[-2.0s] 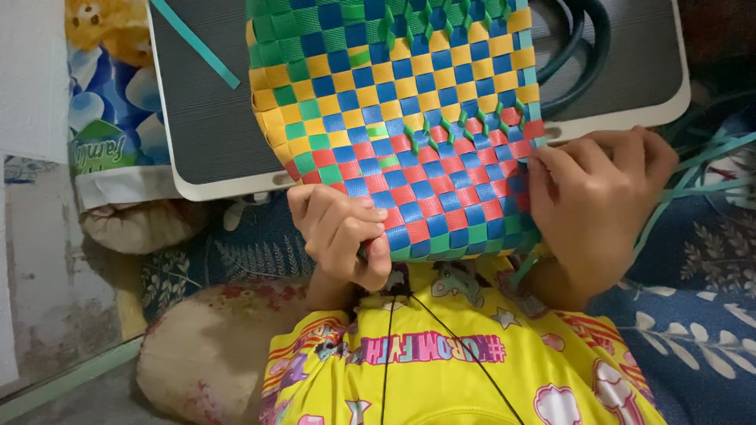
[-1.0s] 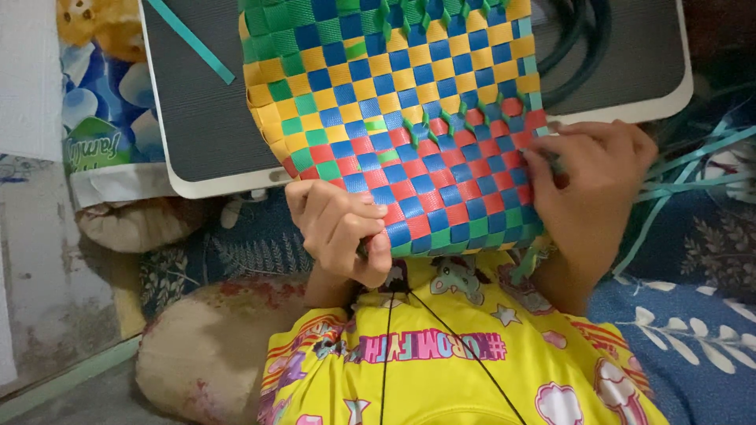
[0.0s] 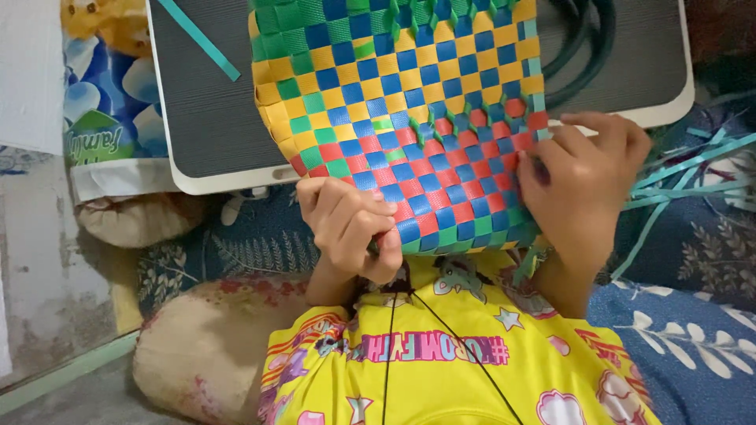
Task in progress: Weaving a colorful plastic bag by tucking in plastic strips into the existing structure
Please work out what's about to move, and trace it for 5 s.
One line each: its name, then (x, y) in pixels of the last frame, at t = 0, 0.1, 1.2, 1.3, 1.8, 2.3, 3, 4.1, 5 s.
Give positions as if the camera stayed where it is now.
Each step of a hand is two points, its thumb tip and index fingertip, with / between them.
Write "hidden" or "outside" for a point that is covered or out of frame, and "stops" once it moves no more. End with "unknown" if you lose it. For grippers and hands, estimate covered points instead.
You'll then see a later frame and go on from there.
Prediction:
left hand: (387, 228)/(386, 224) (387, 228)/(386, 224) (386, 234)/(385, 224) (387, 233)/(385, 223) (386, 226)/(384, 222) (384, 231)/(383, 221) (407, 240)/(415, 203) (415, 237)/(416, 214) (415, 249)/(415, 216)
right hand: (528, 137)/(536, 152) (527, 136)/(534, 145) (525, 145)/(525, 142) (509, 161)/(522, 139) (524, 151)/(517, 120) (515, 109)/(530, 48) (529, 122)/(540, 117) (564, 89)/(580, 113) (512, 137)/(535, 131)

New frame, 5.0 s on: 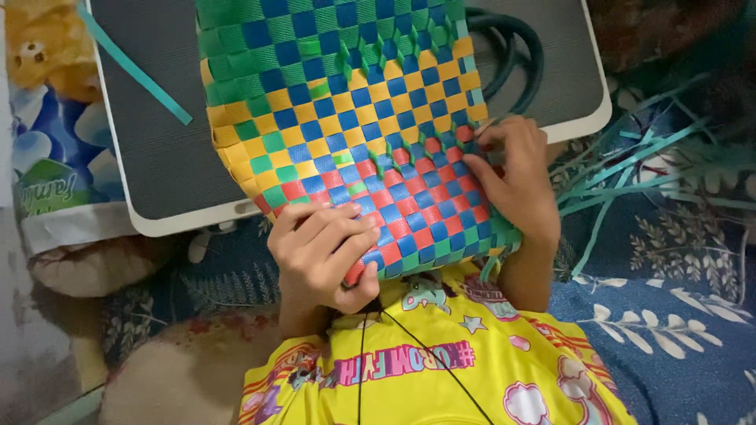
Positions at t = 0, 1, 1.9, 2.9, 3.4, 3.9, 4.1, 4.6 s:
right hand: (465, 153)/(485, 146) (477, 144)/(493, 113) (490, 138)/(488, 143) (478, 144)/(478, 149) (477, 133)/(474, 129) (486, 134)/(488, 136) (480, 141)/(480, 144) (463, 139)/(471, 147)

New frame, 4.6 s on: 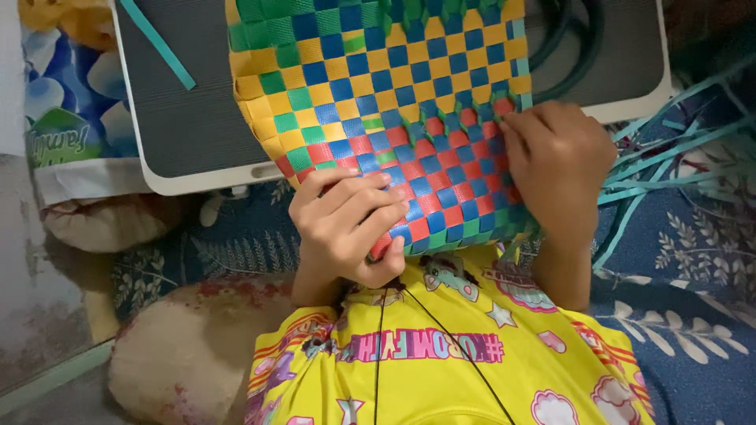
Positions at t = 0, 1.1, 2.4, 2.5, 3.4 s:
colorful woven plastic bag: (390, 96) (389, 85) (388, 73) (389, 71) (394, 78)
left hand: (408, 239)/(406, 209) (409, 237)/(407, 212) (392, 249)/(401, 217) (393, 247)/(402, 215) (387, 253)/(401, 218)
right hand: (501, 115)/(509, 124) (507, 111)/(516, 118) (500, 92)/(500, 75) (497, 93)/(496, 86) (510, 90)/(505, 90)

